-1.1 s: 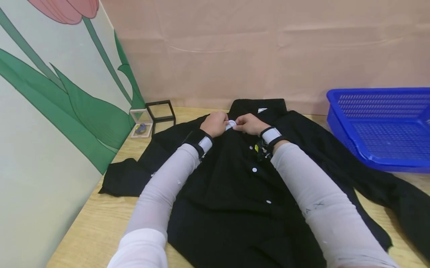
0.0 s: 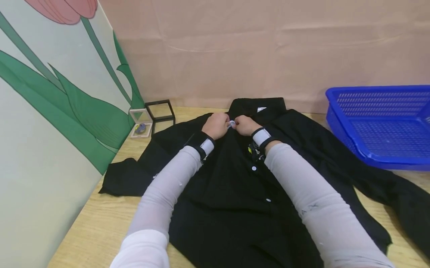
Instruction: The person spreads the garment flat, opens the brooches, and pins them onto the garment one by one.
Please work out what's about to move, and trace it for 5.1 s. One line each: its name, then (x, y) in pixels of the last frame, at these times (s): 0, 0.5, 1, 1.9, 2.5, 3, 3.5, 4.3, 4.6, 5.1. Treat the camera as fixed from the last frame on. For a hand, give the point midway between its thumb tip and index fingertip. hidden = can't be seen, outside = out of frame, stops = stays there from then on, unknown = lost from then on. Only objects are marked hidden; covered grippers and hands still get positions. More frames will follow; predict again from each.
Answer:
purple and yellow round brooch: (232, 124) (233, 124) (233, 132) stops
left hand: (241, 123) (242, 124) (246, 127) (237, 130) (236, 128) (228, 129) (226, 127) (218, 158) (218, 158) (220, 152)
right hand: (245, 127) (245, 127) (247, 125) (256, 135) (263, 131) (275, 136) (277, 135) (278, 153) stops

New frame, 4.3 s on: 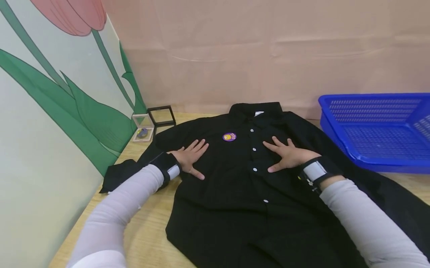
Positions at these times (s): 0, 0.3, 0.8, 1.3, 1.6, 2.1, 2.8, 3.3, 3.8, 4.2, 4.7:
left hand: (218, 160) (218, 161) (220, 155) (206, 146) (195, 139) (175, 129) (156, 128) (155, 131) (154, 133) (153, 134) (151, 131)

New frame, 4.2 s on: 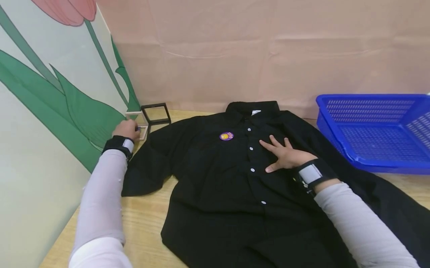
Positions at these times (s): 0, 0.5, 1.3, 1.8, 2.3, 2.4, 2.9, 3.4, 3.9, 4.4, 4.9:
gray-blue round brooch: (137, 129) (138, 127) (139, 124) (149, 124) (160, 124) (163, 124) (178, 127) (190, 131) (206, 134) (222, 140) (232, 146)
left hand: (149, 132) (147, 129) (148, 126) (157, 127) (168, 125) (171, 125) (187, 127) (200, 130) (216, 134) (230, 139) (239, 146)

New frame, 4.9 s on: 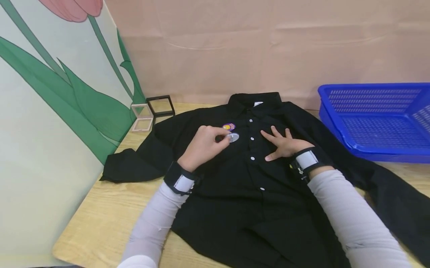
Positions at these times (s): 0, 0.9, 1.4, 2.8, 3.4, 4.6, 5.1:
gray-blue round brooch: (232, 137) (245, 138) (249, 134) (253, 136) (252, 136) (220, 121) (221, 127)
left hand: (241, 138) (254, 138) (259, 135) (260, 130) (261, 131) (229, 121) (229, 126)
right hand: (274, 146) (271, 131) (272, 135) (265, 137) (264, 138) (263, 124) (246, 133)

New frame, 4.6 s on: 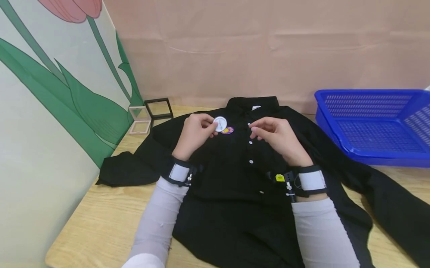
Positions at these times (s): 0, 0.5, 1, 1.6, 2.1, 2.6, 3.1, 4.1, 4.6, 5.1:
gray-blue round brooch: (220, 124) (220, 130) (220, 132) (221, 135) stops
left hand: (229, 124) (228, 129) (230, 132) (229, 135) (230, 137) (232, 138) (231, 139) (231, 141) stops
right hand: (262, 128) (244, 136) (237, 142) (239, 143) (240, 141) (239, 139) (237, 140) (236, 140) stops

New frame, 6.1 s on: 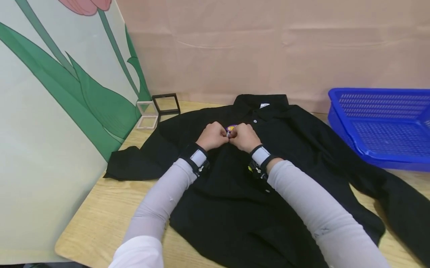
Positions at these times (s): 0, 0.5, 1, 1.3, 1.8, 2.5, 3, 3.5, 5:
right hand: (240, 139) (239, 139) (240, 139) (241, 138) (241, 139) (242, 133) (242, 136) (242, 136) (255, 136)

